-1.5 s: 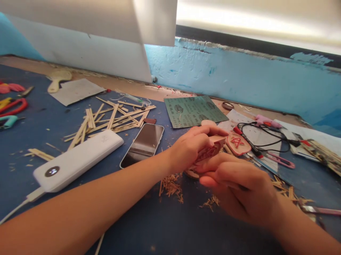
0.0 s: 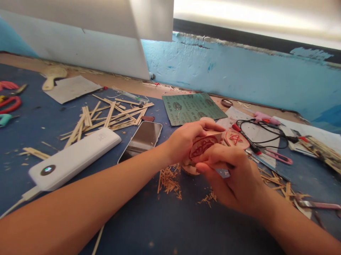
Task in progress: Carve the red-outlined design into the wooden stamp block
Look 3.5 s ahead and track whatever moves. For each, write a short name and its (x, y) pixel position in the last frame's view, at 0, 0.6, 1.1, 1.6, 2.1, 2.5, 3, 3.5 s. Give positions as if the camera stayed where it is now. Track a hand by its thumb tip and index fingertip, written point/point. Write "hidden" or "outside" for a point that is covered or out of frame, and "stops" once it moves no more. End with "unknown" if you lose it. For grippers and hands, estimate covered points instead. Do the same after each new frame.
wooden-handled carving knife: (222, 165) (226, 160) (230, 163) (225, 156) (231, 163) (226, 158) (232, 161) (236, 165)
left hand: (211, 134)/(227, 132) (211, 134)/(226, 132) (209, 130)/(222, 130) (209, 129)/(221, 129) (209, 130)/(222, 129) (208, 129)/(222, 130) stops
right hand: (200, 170)/(205, 171) (200, 166)/(207, 166) (206, 167)/(217, 172) (205, 164)/(214, 157) (205, 166)/(216, 173) (207, 166)/(217, 159) (204, 164)/(214, 162) (206, 165)/(219, 165)

